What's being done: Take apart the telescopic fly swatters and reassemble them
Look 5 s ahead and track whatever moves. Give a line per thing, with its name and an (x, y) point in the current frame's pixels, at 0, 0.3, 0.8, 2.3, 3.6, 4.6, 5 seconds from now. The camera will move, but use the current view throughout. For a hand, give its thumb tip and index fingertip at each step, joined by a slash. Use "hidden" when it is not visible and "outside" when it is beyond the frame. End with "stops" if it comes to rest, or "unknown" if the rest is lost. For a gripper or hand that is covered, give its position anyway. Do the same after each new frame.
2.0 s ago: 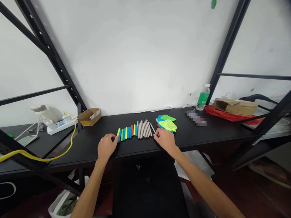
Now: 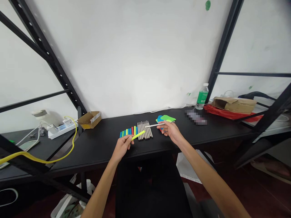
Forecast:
telescopic metal rod: (156, 125) (155, 127) (153, 129) (151, 131) (148, 130) stops
yellow mesh swatter head: (169, 125) (169, 125) (169, 125) (169, 125) (165, 125) (175, 114) (175, 114)
right hand: (163, 121)/(159, 124) (163, 121)/(159, 125) (160, 122)/(157, 127) (156, 128)/(154, 129) (164, 131)/(169, 118) (177, 113)/(174, 114) (183, 110)/(171, 110)

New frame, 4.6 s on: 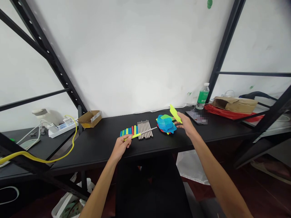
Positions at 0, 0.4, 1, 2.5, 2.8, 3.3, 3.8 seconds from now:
yellow swatter handle: (135, 136) (135, 136) (134, 137) (131, 138) stops
yellow mesh swatter head: (175, 114) (176, 114) (167, 121) (164, 119) (162, 120) stops
right hand: (178, 113)/(174, 114) (184, 110)/(171, 110) (171, 119)/(172, 116) (168, 123)/(165, 118) (167, 124)/(164, 121) (167, 125)/(165, 124) (166, 125)/(164, 119)

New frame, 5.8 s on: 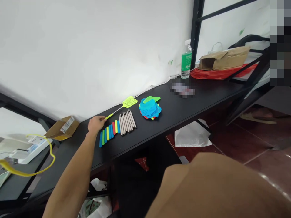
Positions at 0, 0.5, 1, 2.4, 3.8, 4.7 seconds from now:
blue swatter handle: (101, 139) (101, 139) (101, 139) (98, 141) (95, 142) (116, 136)
telescopic metal rod: (133, 119) (133, 119) (133, 119) (133, 119) (137, 105) (139, 114)

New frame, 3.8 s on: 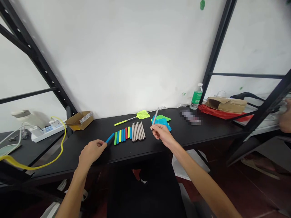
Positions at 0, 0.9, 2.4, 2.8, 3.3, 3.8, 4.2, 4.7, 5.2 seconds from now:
blue swatter handle: (110, 139) (132, 139) (129, 137) (130, 137) (131, 137) (129, 138) (126, 135) (120, 134) (118, 133)
telescopic metal rod: (155, 118) (154, 126) (153, 130) (153, 129) (154, 130) (151, 129) (147, 129) (143, 130) (141, 130)
left hand: (106, 144)/(104, 146) (126, 141)/(126, 141) (125, 139)/(127, 136) (126, 139)/(127, 136) (126, 138)/(127, 137) (122, 134)/(125, 145) (120, 135)/(120, 135) (113, 135)/(114, 133) (110, 134)/(111, 133)
right hand: (151, 126)/(152, 130) (147, 135)/(147, 134) (153, 127)/(153, 129) (153, 126)/(152, 130) (154, 126)/(153, 130) (154, 126)/(152, 128) (155, 125)/(154, 126) (153, 127)/(152, 127) (151, 128)/(149, 131)

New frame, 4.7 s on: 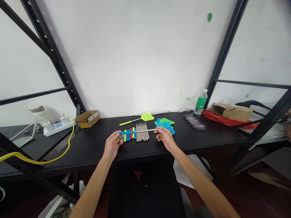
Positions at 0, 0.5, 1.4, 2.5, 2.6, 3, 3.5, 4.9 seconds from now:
blue swatter handle: (127, 133) (125, 132) (129, 134) (128, 133) (128, 134) (127, 135) (130, 138) (130, 139)
left hand: (120, 133)/(121, 132) (118, 132)/(118, 132) (122, 133)/(123, 133) (121, 133)/(122, 132) (121, 133)/(122, 132) (123, 134)/(124, 133) (128, 136)/(130, 136) (131, 138)/(132, 137)
right hand: (158, 129)/(156, 129) (156, 129)/(154, 133) (158, 128)/(158, 136) (156, 130)/(155, 131) (156, 130)/(155, 132) (157, 128)/(158, 136) (157, 128)/(159, 138) (154, 131)/(155, 137)

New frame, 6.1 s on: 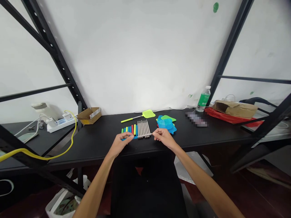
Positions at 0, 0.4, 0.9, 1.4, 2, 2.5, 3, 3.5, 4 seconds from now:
blue mesh swatter head: (166, 124) (166, 124) (166, 124) (166, 124) (166, 124) (162, 124) (162, 124) (164, 124) (181, 114)
right hand: (153, 133)/(154, 136) (152, 133)/(154, 137) (153, 132)/(154, 135) (175, 121)/(175, 120) (173, 124)/(176, 118) (170, 126)/(173, 119) (167, 125)/(169, 126) (168, 127)/(172, 121) (178, 120)/(181, 119)

